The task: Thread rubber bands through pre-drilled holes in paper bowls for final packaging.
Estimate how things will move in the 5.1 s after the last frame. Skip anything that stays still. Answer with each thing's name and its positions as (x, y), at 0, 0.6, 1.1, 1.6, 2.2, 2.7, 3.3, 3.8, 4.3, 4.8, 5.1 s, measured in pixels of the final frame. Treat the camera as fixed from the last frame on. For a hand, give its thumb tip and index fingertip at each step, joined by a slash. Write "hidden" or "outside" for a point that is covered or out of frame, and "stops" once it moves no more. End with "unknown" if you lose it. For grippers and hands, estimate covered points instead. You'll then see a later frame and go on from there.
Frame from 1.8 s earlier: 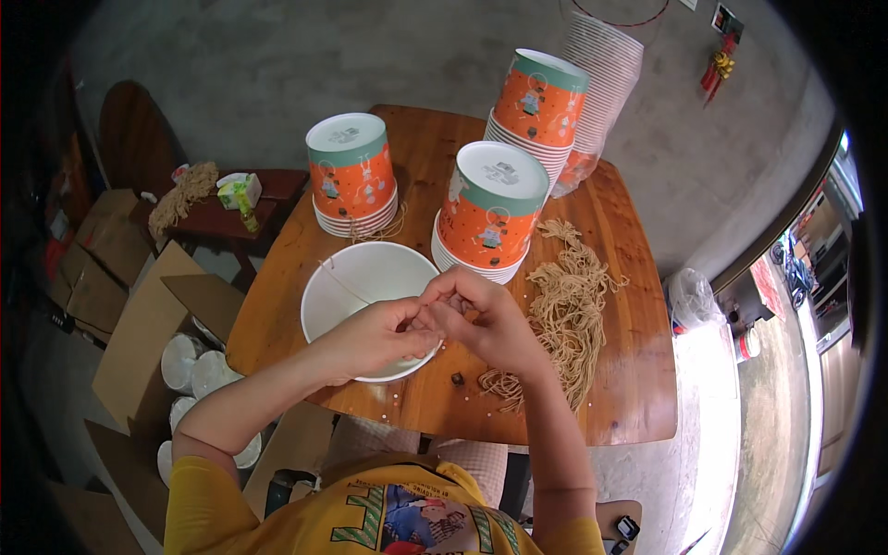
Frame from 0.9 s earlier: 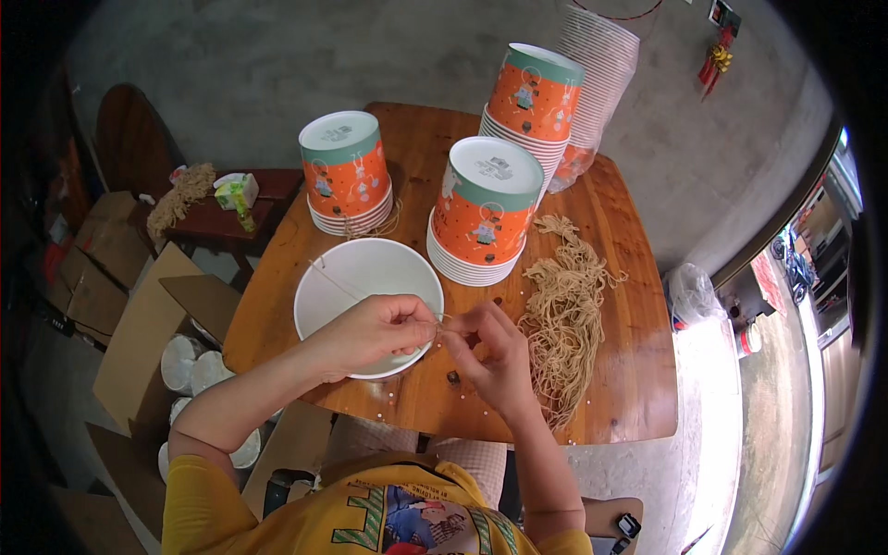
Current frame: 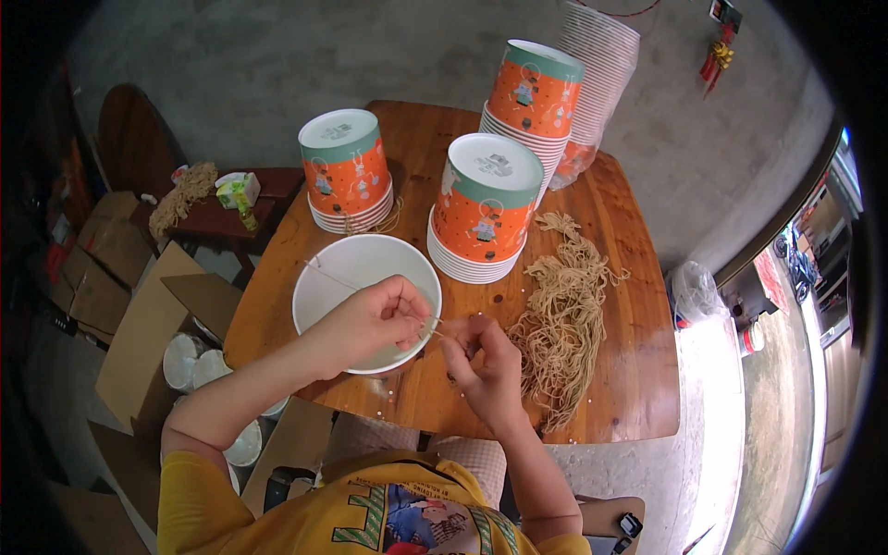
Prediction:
left hand: (419, 326)/(424, 316) (420, 338)/(430, 323) (420, 337)/(415, 324) (410, 335)/(406, 327) (421, 334)/(425, 306) (424, 327)/(431, 296) (424, 329)/(429, 296) (426, 329)/(429, 298) (422, 331)/(425, 315) (411, 332)/(411, 325) (405, 339)/(408, 323)
right hand: (438, 347)/(443, 333) (430, 340)/(441, 337) (428, 344)/(443, 337) (422, 347)/(436, 339) (436, 333)/(439, 334) (439, 335)/(450, 325) (438, 336)/(444, 324) (440, 338)/(445, 330) (443, 344)/(447, 343) (427, 367)/(433, 361) (416, 377)/(421, 368)

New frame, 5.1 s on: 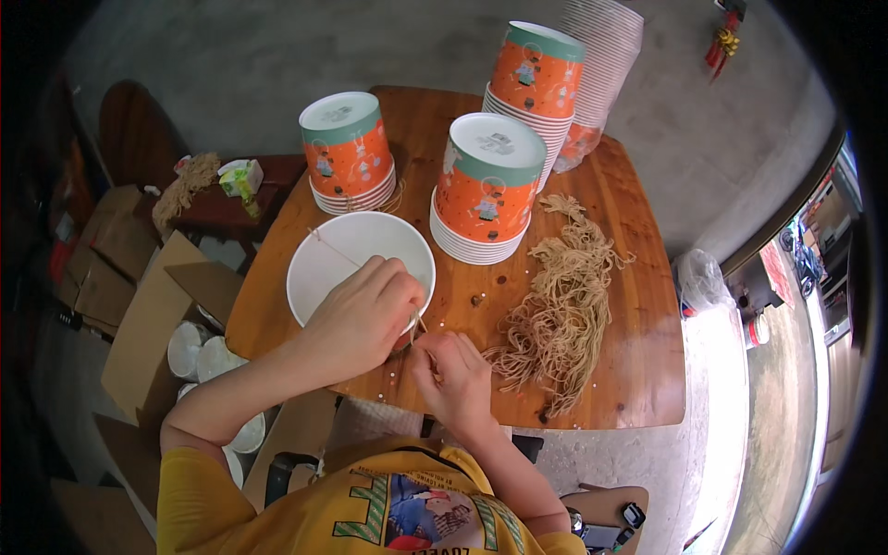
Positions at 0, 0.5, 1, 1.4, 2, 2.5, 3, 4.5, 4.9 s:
orange and teal paper bowl: (361, 279) (368, 274) (379, 275) (397, 269) (387, 259) (360, 144) (349, 91) (345, 139) (347, 138)
orange and teal paper bowl: (488, 178) (488, 178) (488, 178) (488, 178) (488, 178) (488, 178) (488, 178) (471, 170) (472, 172)
tan string: (358, 266) (383, 285) (386, 288) (411, 284) (414, 232) (383, 173) (362, 133) hidden hidden
left hand: (407, 318)/(409, 302) (352, 342)/(347, 332) (377, 346)/(390, 347) (364, 325)/(374, 330) (331, 321)/(323, 290) (327, 203)/(283, 102) (338, 130)/(293, 78) (342, 171)/(305, 145) (459, 242)/(420, 183)
right hand: (418, 359)/(423, 348) (400, 368)/(404, 359) (386, 371)/(393, 363) (385, 372)/(384, 366) (427, 288)/(433, 273) (427, 84)/(421, 86) (398, 83)/(407, 74) (464, 162)/(478, 149) (474, 152)/(486, 141)

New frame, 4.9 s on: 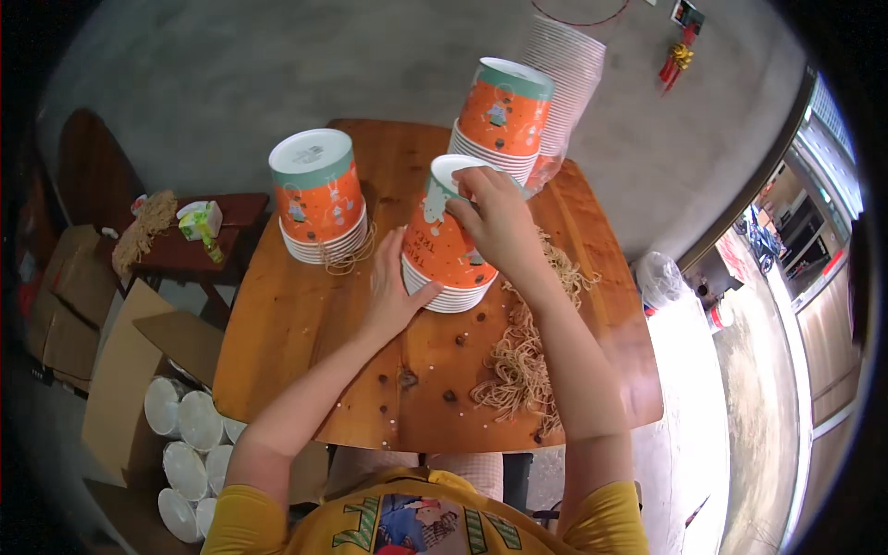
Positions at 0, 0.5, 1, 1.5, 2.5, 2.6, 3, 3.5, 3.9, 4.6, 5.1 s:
orange and teal paper bowl: (458, 225) (481, 189) (563, 272) (430, 332) (466, 353) (466, 353) (466, 353) (444, 339) (435, 335) (424, 332) (416, 333)
tan string: hidden hidden hidden hidden (520, 315) (520, 321) (524, 345) (463, 379) (443, 379) (443, 376) (449, 347)
left hand: (439, 286)/(397, 230) (439, 275)/(399, 223) (482, 357)/(498, 336) (405, 388)/(430, 370) (496, 323)/(488, 322) (496, 329)/(487, 328) (510, 352)/(516, 344) (437, 373)/(446, 361) (429, 386)/(441, 368) (440, 370)/(435, 370) (433, 333)/(427, 334)
right hand: (456, 203)/(468, 191) (484, 175)/(497, 157) (647, 298)/(641, 301) (538, 351)/(540, 358) (573, 325)/(580, 331) (571, 327)/(577, 328) (521, 351)/(524, 337) (463, 389)/(473, 388) (443, 388)/(454, 384) (439, 383)/(448, 380) (469, 362)/(472, 352)

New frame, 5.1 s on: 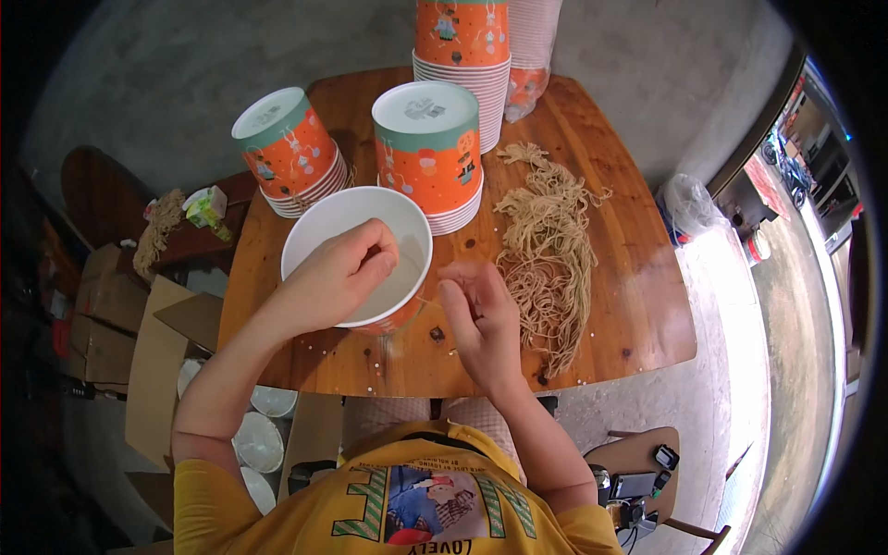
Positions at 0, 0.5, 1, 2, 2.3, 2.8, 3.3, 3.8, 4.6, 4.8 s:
tan string: (413, 275) (411, 260) (436, 273) (427, 297) (424, 293) (423, 291) (443, 291) (429, 291) (420, 298) (421, 295)
left hand: (392, 260)/(387, 264) (413, 277)/(426, 258) (429, 272)/(430, 278) (434, 280)/(433, 288) (425, 282)/(435, 279) (419, 287)/(430, 277) (425, 289)/(439, 275) (415, 296)/(432, 276) (410, 303)/(413, 289) (413, 298)/(408, 287)
right hand: (438, 289)/(442, 279) (418, 269)/(416, 271) (446, 269)/(436, 264) (430, 302)/(440, 294) (432, 305)/(436, 290) (438, 313)/(431, 288) (460, 298)/(459, 282) (436, 299)/(448, 295) (427, 303)/(437, 300) (427, 305)/(439, 298)

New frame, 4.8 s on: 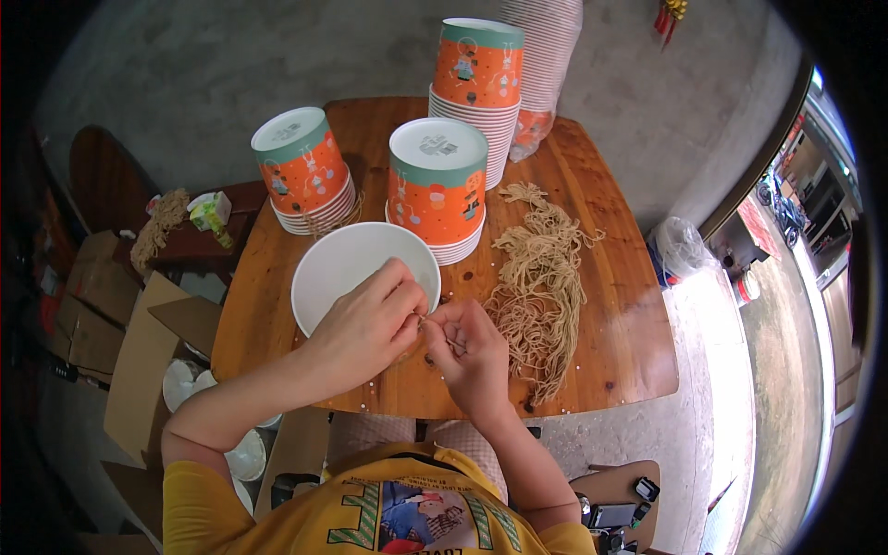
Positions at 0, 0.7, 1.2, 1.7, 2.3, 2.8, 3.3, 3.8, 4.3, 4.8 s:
left hand: (413, 322)/(410, 312) (411, 316)/(405, 310) (409, 309)/(420, 298) (418, 316)/(418, 309) (411, 317)/(412, 311) (414, 314)/(417, 303) (413, 315)/(415, 309) (416, 314)/(419, 303) (418, 312)/(423, 277) (420, 312)/(422, 277)
right hand: (425, 330)/(437, 324) (419, 332)/(434, 322) (436, 315)/(435, 314) (434, 316)/(432, 312) (427, 320)/(429, 319) (428, 323)/(431, 323) (429, 321)/(433, 319) (428, 323)/(432, 321) (434, 321)/(440, 314) (436, 326)/(444, 312)

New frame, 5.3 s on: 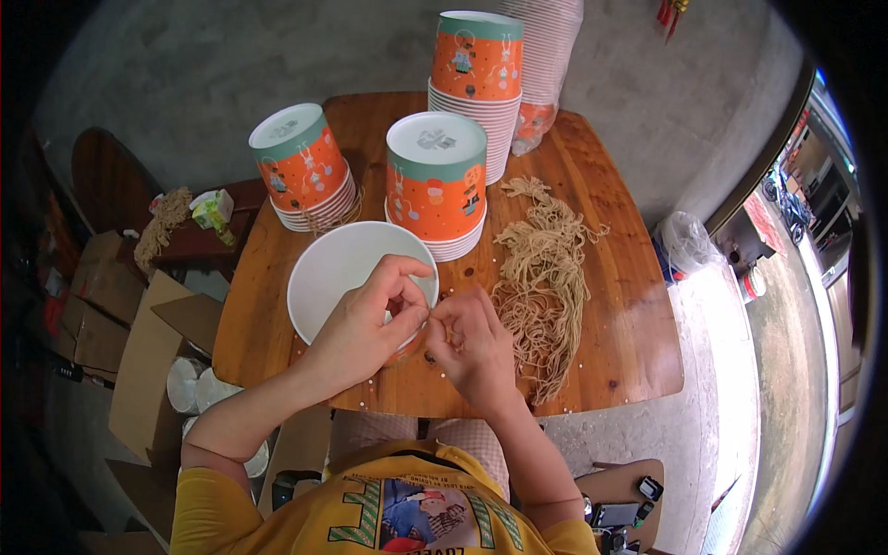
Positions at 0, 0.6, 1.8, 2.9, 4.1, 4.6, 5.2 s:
orange and teal paper bowl: (362, 289) (364, 287) (364, 286) (348, 266) (355, 251) (351, 244) (337, 238)
tan string: (427, 315) (433, 314) (428, 328) (376, 343) (352, 347) (404, 239) (469, 229)
left hand: (420, 313)/(423, 278) (423, 315)/(428, 282) (417, 312)/(417, 308) (337, 324)/(334, 311) (331, 300)/(343, 311) (326, 295)/(333, 303) (425, 240)/(423, 236)
right hand: (435, 325)/(442, 313) (441, 320)/(440, 317) (438, 329)/(430, 336) (389, 381)/(391, 373) (382, 377)/(377, 362) (529, 177)/(501, 176) (513, 216)/(499, 225)

